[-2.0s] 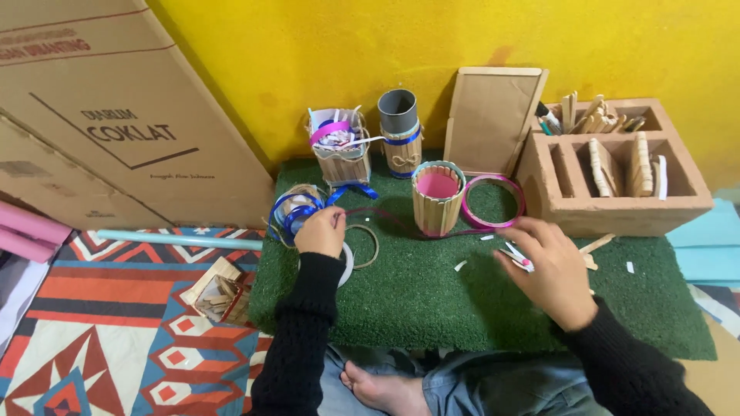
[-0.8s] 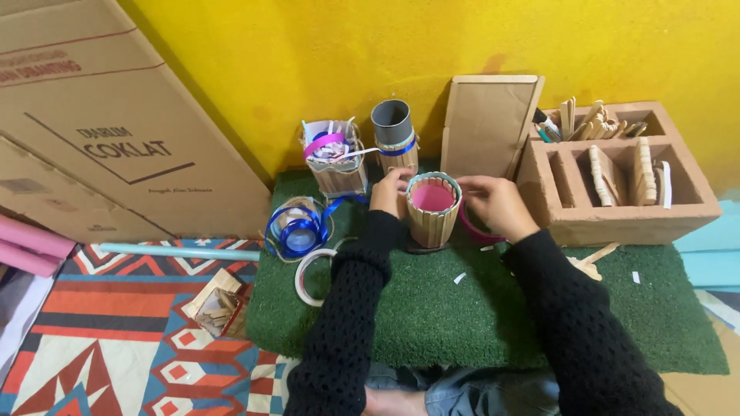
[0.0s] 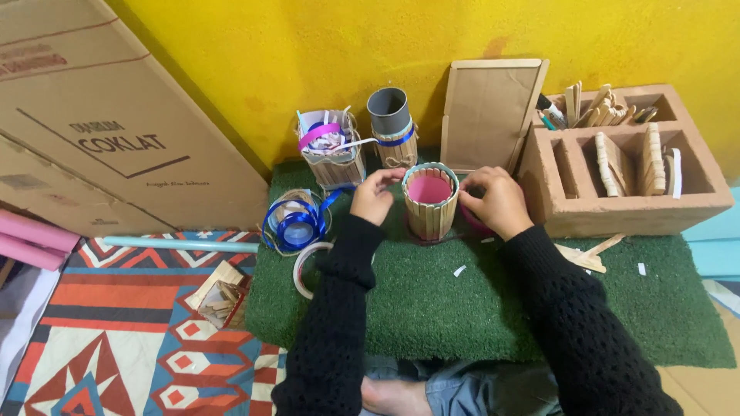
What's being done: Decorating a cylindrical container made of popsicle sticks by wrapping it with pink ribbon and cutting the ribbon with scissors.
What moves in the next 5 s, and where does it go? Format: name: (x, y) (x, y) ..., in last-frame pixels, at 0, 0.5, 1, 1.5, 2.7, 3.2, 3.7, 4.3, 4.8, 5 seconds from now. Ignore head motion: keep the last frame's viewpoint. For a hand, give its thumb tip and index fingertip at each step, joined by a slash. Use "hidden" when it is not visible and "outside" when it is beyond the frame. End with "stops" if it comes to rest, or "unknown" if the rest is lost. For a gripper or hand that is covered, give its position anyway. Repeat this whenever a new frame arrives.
green-handled scissors: (566, 282) (566, 282) (566, 282) (566, 282) (566, 282) (566, 282) (556, 295) (494, 325) (475, 310) (472, 303)
long pink ribbon strip: (430, 242) (457, 223) (452, 231) (449, 237) (449, 245) (458, 245) (456, 248) (454, 253) (448, 253) (447, 253)
left hand: (387, 198)/(402, 175) (449, 234)/(413, 188) (450, 231)/(413, 188) (448, 232)/(418, 191) (456, 252)/(450, 240) (457, 248)/(456, 251) (456, 250)/(458, 254) (456, 257)/(459, 260) (450, 256)/(453, 263) (449, 257)/(455, 259)
right hand: (459, 194)/(464, 191) (463, 222)/(466, 216) (460, 230)/(464, 221) (460, 236)/(460, 232) (466, 243)/(467, 235) (580, 303)/(578, 294) (554, 311)/(567, 298) (472, 333)/(468, 325) (452, 320)/(454, 312) (449, 307)/(451, 302)

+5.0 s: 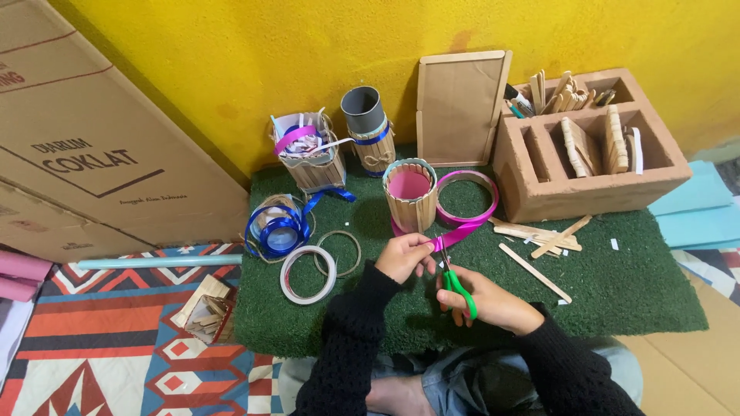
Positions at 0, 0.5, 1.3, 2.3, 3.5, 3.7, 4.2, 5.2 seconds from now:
popsicle stick cylinder with pink lining: (410, 196) (410, 196) (410, 196) (410, 196) (410, 196) (410, 196) (410, 196) (403, 232)
green-handled scissors: (454, 284) (456, 276) (458, 272) (460, 269) (462, 269) (486, 289) (503, 287) (447, 314)
long pink ribbon strip: (430, 244) (428, 243) (427, 241) (428, 240) (427, 245) (419, 241) (323, 275) hidden
left hand: (432, 247)/(438, 248) (439, 246)/(440, 247) (438, 247)/(441, 247) (438, 244)/(440, 249) (435, 244)/(439, 250) (426, 241)/(436, 251) (362, 285)/(372, 275) unknown
right hand: (435, 295)/(437, 290) (437, 298)/(442, 291) (437, 298)/(445, 292) (439, 301)/(452, 294) (442, 302)/(457, 293) (467, 321)/(478, 295) (519, 302)/(522, 269) (371, 240)/(406, 186)

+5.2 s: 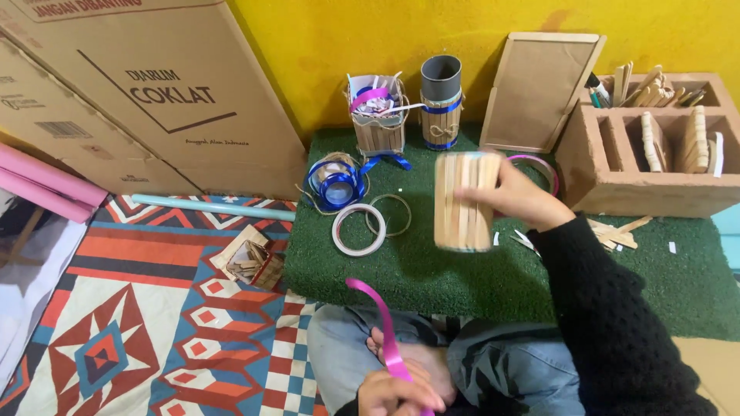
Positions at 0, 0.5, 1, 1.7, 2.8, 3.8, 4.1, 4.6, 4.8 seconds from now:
popsicle stick cylinder with pink lining: (465, 201) (464, 234) (469, 236) (469, 236) (469, 236) (469, 236) (469, 236) (470, 236) (475, 235)
long pink ribbon strip: hidden hidden outside (496, 317) (468, 265) (468, 273) (467, 272) (468, 270) (474, 266)
right hand: (445, 196)/(477, 156) (446, 216)/(480, 189) (517, 248)/(508, 217) (551, 337)/(547, 357) (508, 262)/(510, 271) (508, 266)/(511, 276) (503, 265)/(506, 273) (497, 270)/(497, 264) (498, 272)/(497, 263)

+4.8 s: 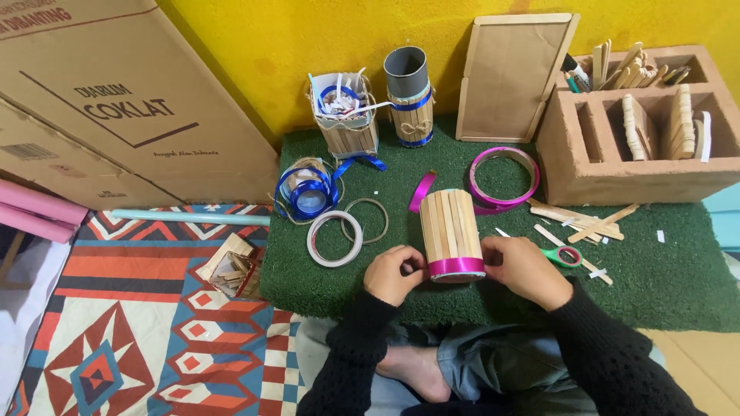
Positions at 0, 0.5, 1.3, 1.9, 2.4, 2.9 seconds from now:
popsicle stick cylinder with pink lining: (452, 236) (458, 219) (477, 220) (459, 232) stops
long pink ribbon strip: (456, 266) (462, 228) (479, 226) (468, 250) (460, 268) (461, 271)
left hand: (424, 275)/(423, 265) (443, 264)/(444, 260) (437, 264)/(421, 237) (450, 272)/(443, 245) (444, 277)/(449, 261) (450, 270)/(454, 254)
right hand: (481, 270)/(481, 260) (468, 263)/(476, 249) (466, 248)/(512, 216) (453, 284)/(492, 253) (484, 282)/(475, 267) (480, 279)/(472, 269)

